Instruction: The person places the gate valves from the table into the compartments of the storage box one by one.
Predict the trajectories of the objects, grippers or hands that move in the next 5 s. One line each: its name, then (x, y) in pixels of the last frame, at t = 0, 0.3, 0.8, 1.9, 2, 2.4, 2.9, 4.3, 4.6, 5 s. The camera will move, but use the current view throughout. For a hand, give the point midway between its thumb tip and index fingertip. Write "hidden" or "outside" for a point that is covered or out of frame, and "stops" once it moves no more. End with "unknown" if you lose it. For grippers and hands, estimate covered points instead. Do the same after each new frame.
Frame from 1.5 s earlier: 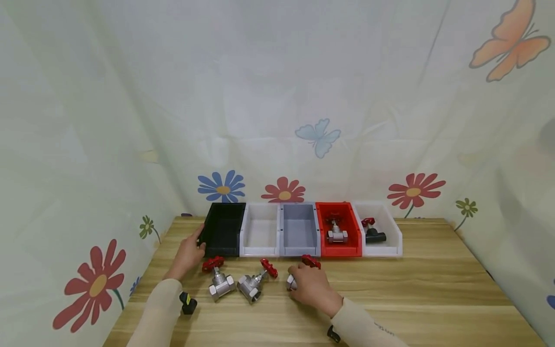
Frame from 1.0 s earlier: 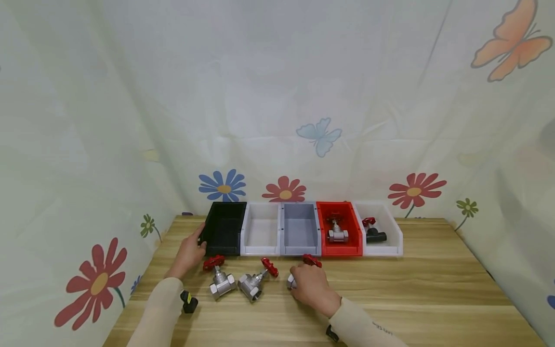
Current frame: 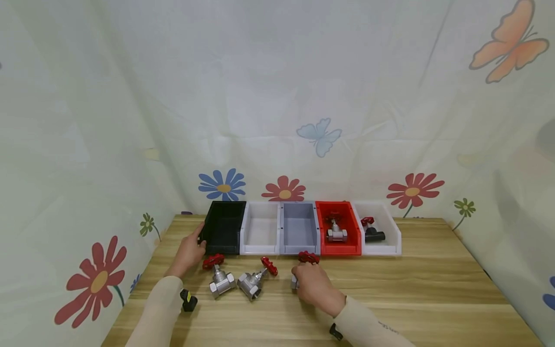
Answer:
silver gate valve with red handwheel: (304, 273) (303, 270) (303, 262) (304, 238) (304, 236) (304, 230) (301, 221) (300, 220) (298, 224) (299, 226)
right hand: (293, 282) (294, 279) (293, 273) (291, 245) (292, 243) (291, 238) (288, 229) stops

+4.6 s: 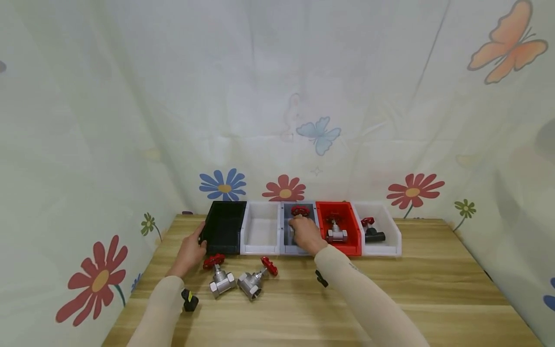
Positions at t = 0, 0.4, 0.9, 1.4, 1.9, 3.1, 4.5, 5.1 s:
right hand: (287, 227) (288, 230) (287, 232) (286, 232) (285, 233) (287, 224) (334, 220) (358, 220)

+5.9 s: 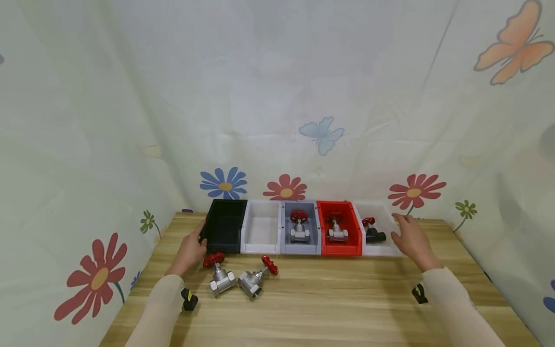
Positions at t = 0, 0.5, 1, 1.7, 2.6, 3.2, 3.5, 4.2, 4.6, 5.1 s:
left hand: (202, 227) (202, 227) (202, 227) (199, 222) (217, 235) (229, 252) (240, 267) (251, 284) (255, 287) (258, 290)

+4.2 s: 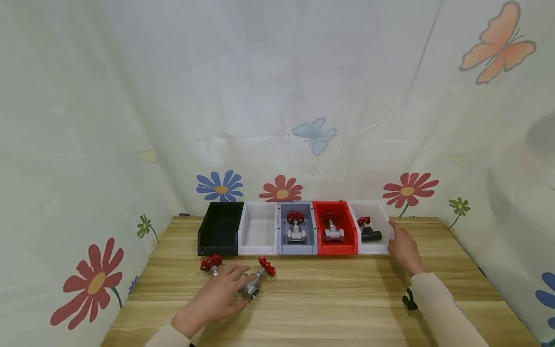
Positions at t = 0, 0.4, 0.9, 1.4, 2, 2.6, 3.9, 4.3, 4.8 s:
silver gate valve with red handwheel: (255, 280) (255, 280) (255, 280) (255, 280) (255, 279) (255, 279) (251, 264) (249, 254) (251, 245)
left hand: (249, 285) (252, 288) (255, 291) (254, 290) (250, 290) (251, 290) (249, 275) (248, 266) (251, 256)

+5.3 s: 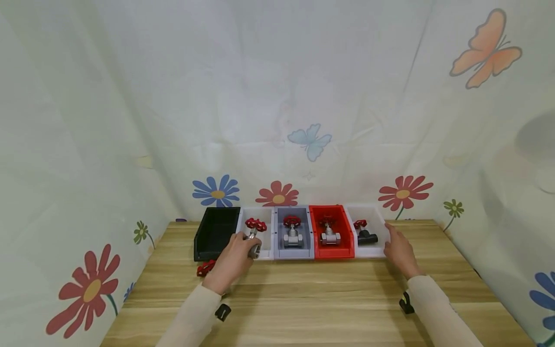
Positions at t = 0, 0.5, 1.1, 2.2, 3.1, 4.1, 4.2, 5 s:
silver gate valve with red handwheel: (251, 238) (253, 231) (255, 227) (258, 230) stops
left hand: (252, 250) (253, 243) (255, 236) (261, 235) (259, 233) (260, 235) stops

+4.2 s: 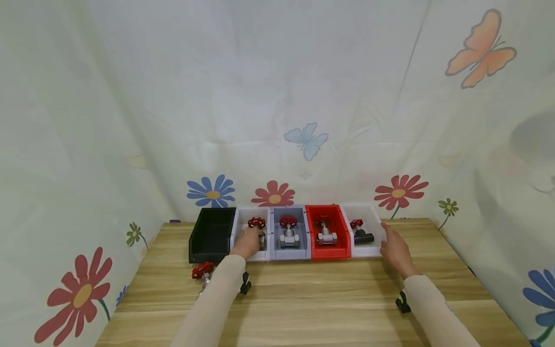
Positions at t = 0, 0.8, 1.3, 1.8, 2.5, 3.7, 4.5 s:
left hand: (257, 236) (260, 234) (260, 236) (258, 243) (246, 260) (225, 281) (217, 286)

